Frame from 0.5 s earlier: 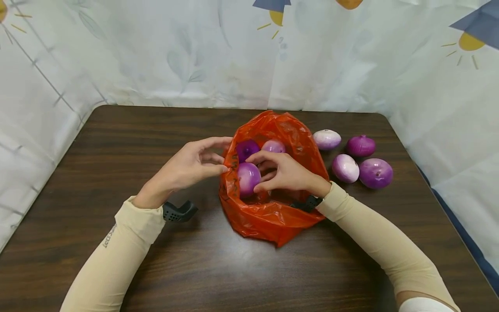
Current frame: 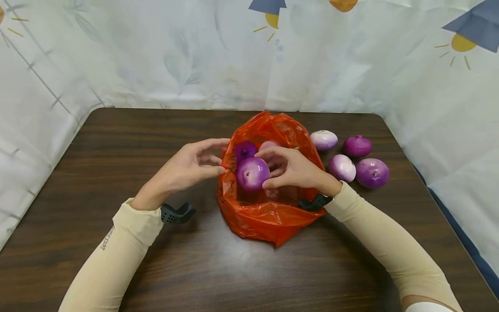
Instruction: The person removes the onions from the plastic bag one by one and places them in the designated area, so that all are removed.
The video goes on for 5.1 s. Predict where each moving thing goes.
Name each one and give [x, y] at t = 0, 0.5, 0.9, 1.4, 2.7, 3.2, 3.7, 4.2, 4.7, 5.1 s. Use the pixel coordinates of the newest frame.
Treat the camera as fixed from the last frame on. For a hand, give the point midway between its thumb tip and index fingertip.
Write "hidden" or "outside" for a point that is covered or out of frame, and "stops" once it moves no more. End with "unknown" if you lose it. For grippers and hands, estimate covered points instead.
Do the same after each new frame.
large purple onion: [253, 174] [265, 169] [281, 163] [304, 153] [373, 130] [386, 128] [392, 131] [392, 137] [391, 142] [389, 145]
right hand: [251, 171] [265, 167] [281, 159] [307, 150] [379, 132] [391, 130] [397, 133] [396, 140] [394, 144] [390, 147]

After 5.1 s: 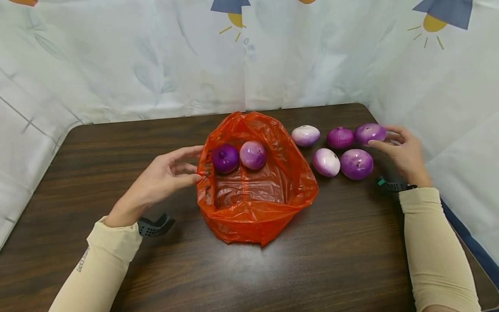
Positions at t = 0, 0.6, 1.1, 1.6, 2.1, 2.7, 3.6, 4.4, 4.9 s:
right hand: [373, 135] [367, 139] [370, 139] [382, 132] [382, 123] [358, 120] [293, 120] [259, 133] [245, 146]

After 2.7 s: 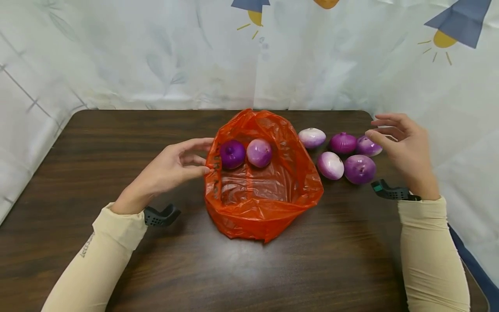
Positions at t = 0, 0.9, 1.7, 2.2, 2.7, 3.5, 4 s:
right hand: [368, 126] [306, 121] [271, 132] [255, 143] [250, 146] [248, 152] [248, 156]

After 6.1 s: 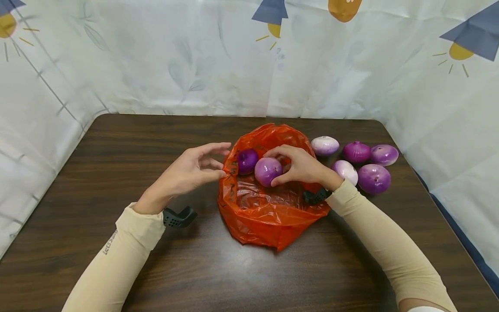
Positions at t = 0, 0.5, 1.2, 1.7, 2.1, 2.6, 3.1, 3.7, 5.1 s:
pale pinkish-purple onion: [268, 172] [270, 171] [280, 168] [292, 163] [310, 157] [331, 154] [351, 154] [372, 152] [406, 164]
right hand: [261, 172] [263, 171] [273, 166] [286, 161] [306, 153] [328, 150] [349, 149] [370, 149] [404, 161]

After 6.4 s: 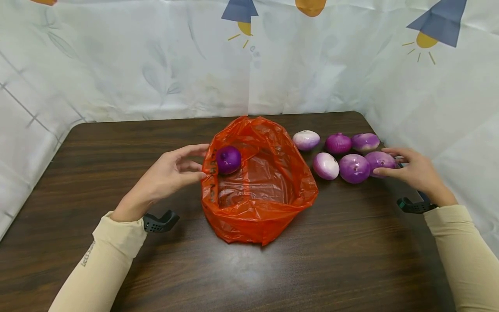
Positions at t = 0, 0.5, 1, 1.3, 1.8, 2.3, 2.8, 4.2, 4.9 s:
right hand: [375, 162] [378, 159] [382, 157] [383, 157] [381, 151] [352, 146] [315, 139] [244, 144] [225, 158]

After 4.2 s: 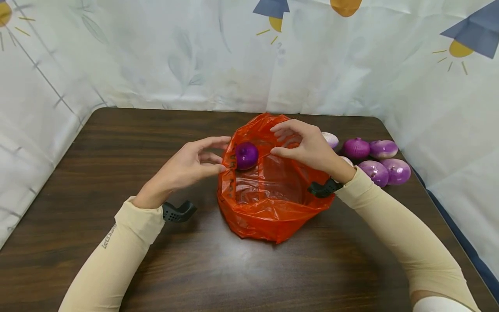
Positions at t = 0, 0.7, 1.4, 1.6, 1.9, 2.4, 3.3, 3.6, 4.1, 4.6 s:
dark violet onion: [246, 156] [246, 156] [246, 156] [246, 156] [245, 156] [244, 158] [245, 163] [245, 163] [249, 161] [257, 158]
right hand: [266, 141] [244, 153] [241, 154] [239, 154] [238, 153] [236, 157] [237, 162] [238, 162] [243, 161] [253, 157]

